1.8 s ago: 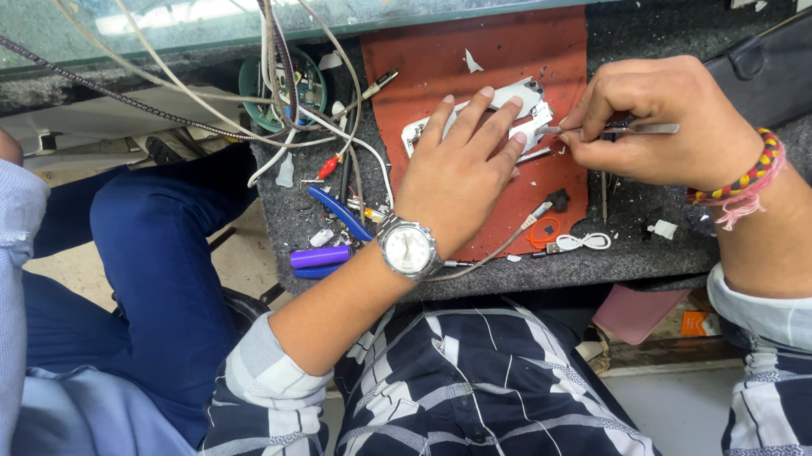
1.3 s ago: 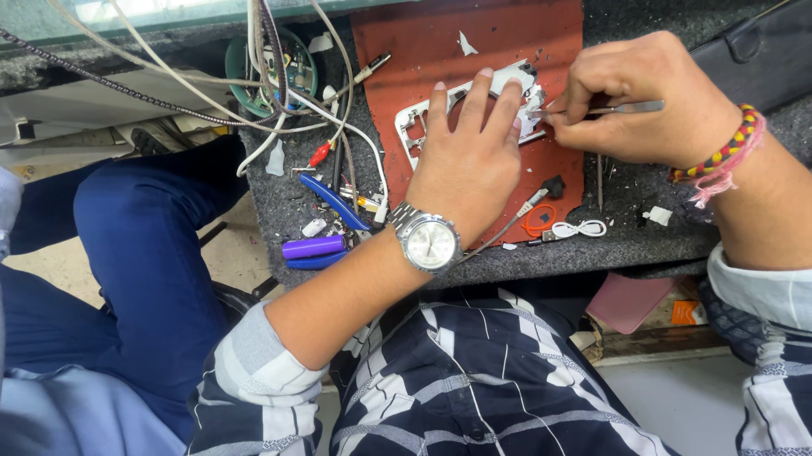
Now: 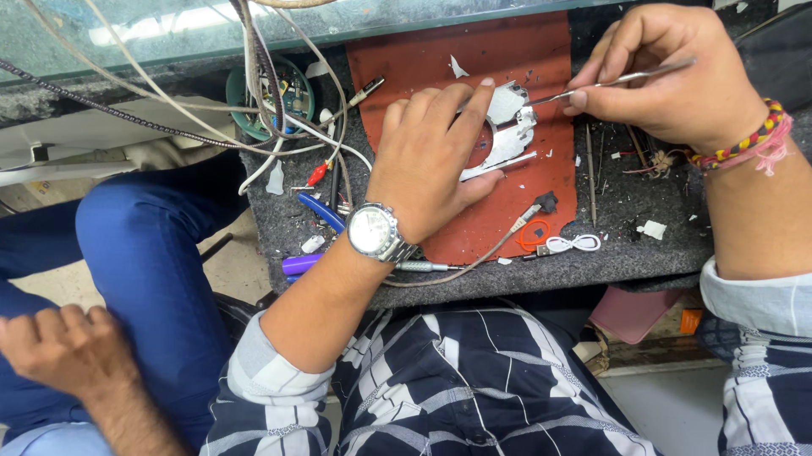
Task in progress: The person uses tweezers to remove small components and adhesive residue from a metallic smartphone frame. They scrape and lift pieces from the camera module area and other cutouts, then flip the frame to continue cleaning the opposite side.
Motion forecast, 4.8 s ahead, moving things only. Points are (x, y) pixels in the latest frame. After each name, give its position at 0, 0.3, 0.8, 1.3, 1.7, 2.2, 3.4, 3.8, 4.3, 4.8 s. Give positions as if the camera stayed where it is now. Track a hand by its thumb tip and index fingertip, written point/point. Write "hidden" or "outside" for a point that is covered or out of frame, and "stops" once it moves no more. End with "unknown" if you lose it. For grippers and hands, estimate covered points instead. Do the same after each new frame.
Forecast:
white metallic smartphone frame: (464, 137) (465, 134) (468, 133) (466, 142) (470, 142) (470, 140) (484, 136) stops
flat metal pry tool: (609, 84) (600, 100) (593, 105) (542, 143) (525, 144) (535, 140) (526, 142) (504, 179) (506, 165) (509, 164)
left hand: (493, 181)/(487, 81) (499, 173)/(479, 68) (497, 178)/(478, 59) (454, 135)/(446, 110) (458, 128)/(451, 108) (430, 122)/(444, 95) (437, 119)/(460, 80) (428, 125)/(456, 78) stops
right hand: (586, 95)/(618, 86) (573, 110)/(610, 110) (567, 111)/(601, 113) (515, 141)/(541, 144) (498, 136)/(524, 144) (503, 136)/(532, 142) (511, 150)/(518, 140) (485, 186)/(510, 178) (481, 174)/(507, 170) (481, 172)/(511, 169)

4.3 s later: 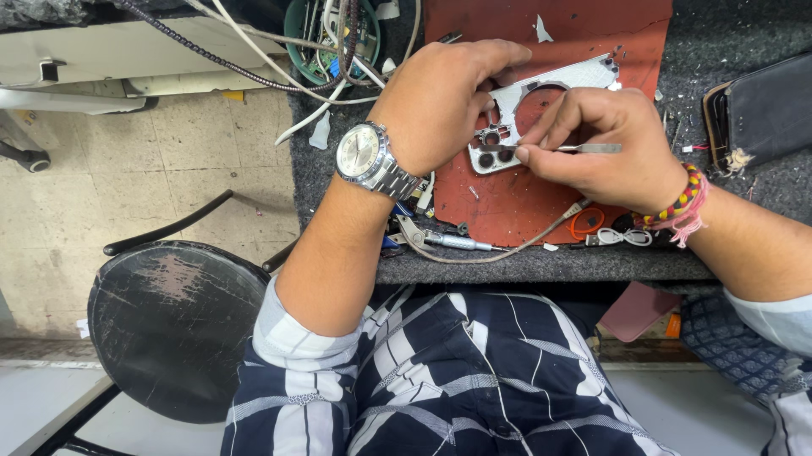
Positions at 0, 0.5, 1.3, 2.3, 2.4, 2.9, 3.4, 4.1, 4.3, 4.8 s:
white metallic smartphone frame: (544, 114) (544, 113) (541, 116) (539, 116) (539, 115) (539, 115) (541, 115) (534, 124) (531, 124) (530, 131)
flat metal pry tool: (558, 148) (563, 147) (624, 107) (640, 127) (618, 129) (584, 144) (582, 132) (716, 71) (698, 90) (710, 77)
left hand: (481, 90)/(523, 48) (483, 90)/(524, 49) (480, 99)/(520, 58) (496, 181)/(544, 28) (496, 177)/(547, 26) (499, 177)/(547, 32) (497, 170)/(551, 33) (501, 182)/(540, 60) (530, 189)/(532, 73) (531, 183)/(540, 87)
right hand: (529, 155)/(558, 154) (529, 152)/(564, 153) (607, 109)/(646, 86) (599, 128)/(627, 121) (572, 133)/(607, 127) (545, 144)/(572, 143) (548, 129)/(571, 133) (667, 57)/(709, 61) (646, 77)/(687, 83) (665, 70)/(666, 57)

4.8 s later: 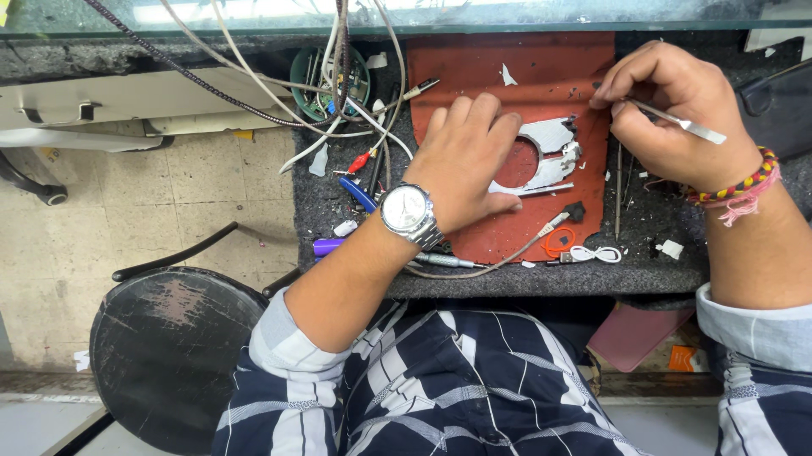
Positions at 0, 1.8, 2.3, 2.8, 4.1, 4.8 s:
white metallic smartphone frame: (507, 161) (505, 159) (505, 159) (505, 159) (508, 161) (496, 149)
flat metal pry tool: (660, 113) (595, 89) stops
silver tweezers: hidden hidden hidden hidden (634, 90) (652, 121)
right hand: (622, 108)/(621, 97) (594, 98)/(618, 82) (595, 100)/(608, 69) (579, 120)/(591, 97) (606, 110)/(616, 104) (578, 124)/(588, 117)

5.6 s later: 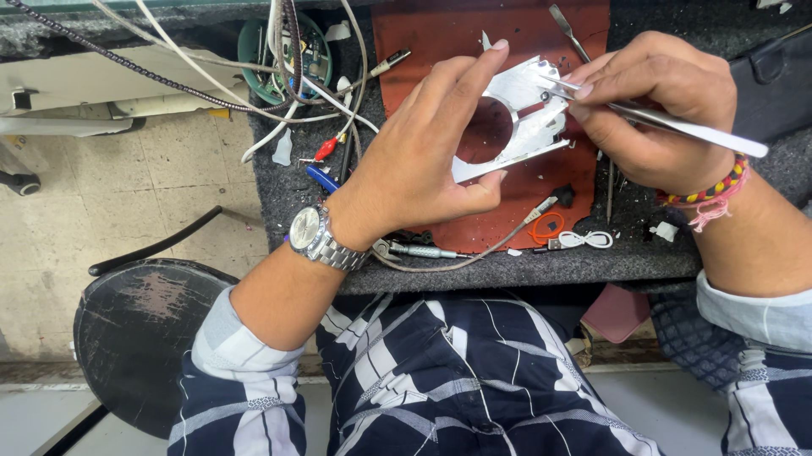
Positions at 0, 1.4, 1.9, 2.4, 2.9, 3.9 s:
white metallic smartphone frame: (488, 124) (495, 136) (496, 127) (483, 123) (486, 132) (472, 100)
silver tweezers: (655, 117) (678, 99) (690, 87) (702, 72) (704, 78) (675, 91)
left hand: (492, 178)/(492, 55) (492, 181)/(512, 59) (483, 169)/(510, 57) (450, 114)/(498, 58) (464, 121)/(510, 81) (475, 149)/(468, 27)
right hand: (575, 105)/(593, 96) (597, 92)/(629, 86) (623, 80)/(652, 74) (688, 65)/(654, 42) (693, 82)/(651, 58) (598, 93)/(618, 80)

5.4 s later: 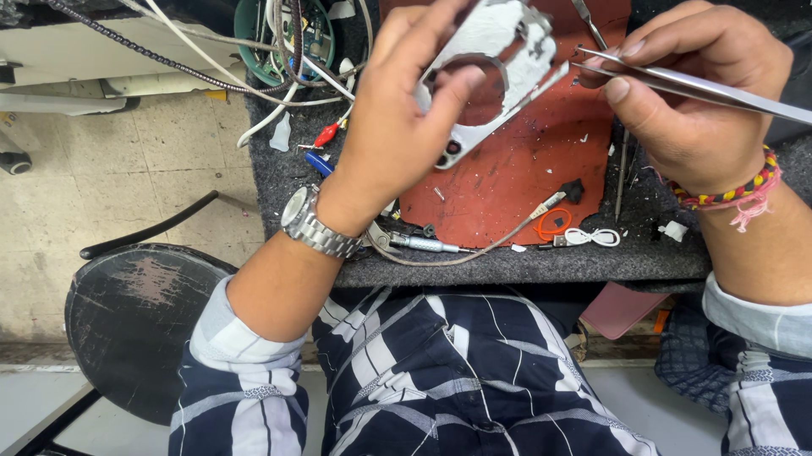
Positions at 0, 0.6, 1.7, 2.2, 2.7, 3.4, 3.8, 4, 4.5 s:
white metallic smartphone frame: (480, 81) (467, 105) (476, 120) (463, 111) (448, 112) (484, 124) stops
silver tweezers: (691, 86) (677, 104) (602, 114) (612, 129) (601, 143) (636, 169) (623, 158) stops
left hand: (479, 84)/outside (458, 41)/(449, 67) (462, 97)/(440, 15) (450, 73)/(426, 4) (457, 91)/(459, 20) (466, 106)/(441, 84) (466, 106)/(442, 88) (467, 105)/(445, 82) (469, 106)/(447, 83)
right hand: (617, 79)/(639, 58) (598, 95)/(610, 80) (532, 95)/(548, 91) (534, 130)/(542, 118) (525, 150)/(534, 139) (574, 144)/(585, 134) (552, 146)/(569, 133) stops

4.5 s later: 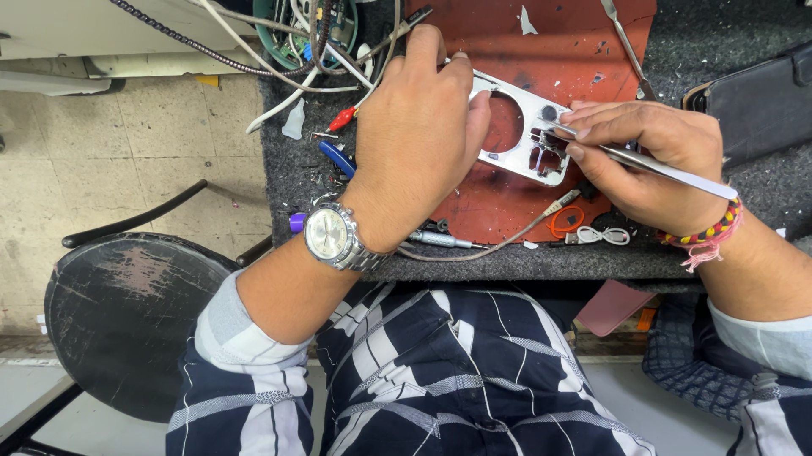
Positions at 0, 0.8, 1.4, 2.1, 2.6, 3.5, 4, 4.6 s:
silver tweezers: (642, 161) (624, 174) (582, 193) (594, 182) (601, 175) (660, 157) (667, 161) (635, 166)
left hand: (482, 102)/(461, 77) (483, 99)/(458, 73) (459, 94)/(448, 66) (530, 181)/(505, 37) (530, 171)/(489, 52) (516, 185)/(495, 60) (525, 184)/(494, 62) (534, 168)/(495, 77)
right hand: (572, 145)/(586, 136) (562, 158)/(575, 149) (550, 171)/(536, 163) (555, 155)/(544, 146) (557, 148)/(551, 137) (586, 140)/(615, 136) (594, 135)/(629, 132) (581, 129)/(608, 131)

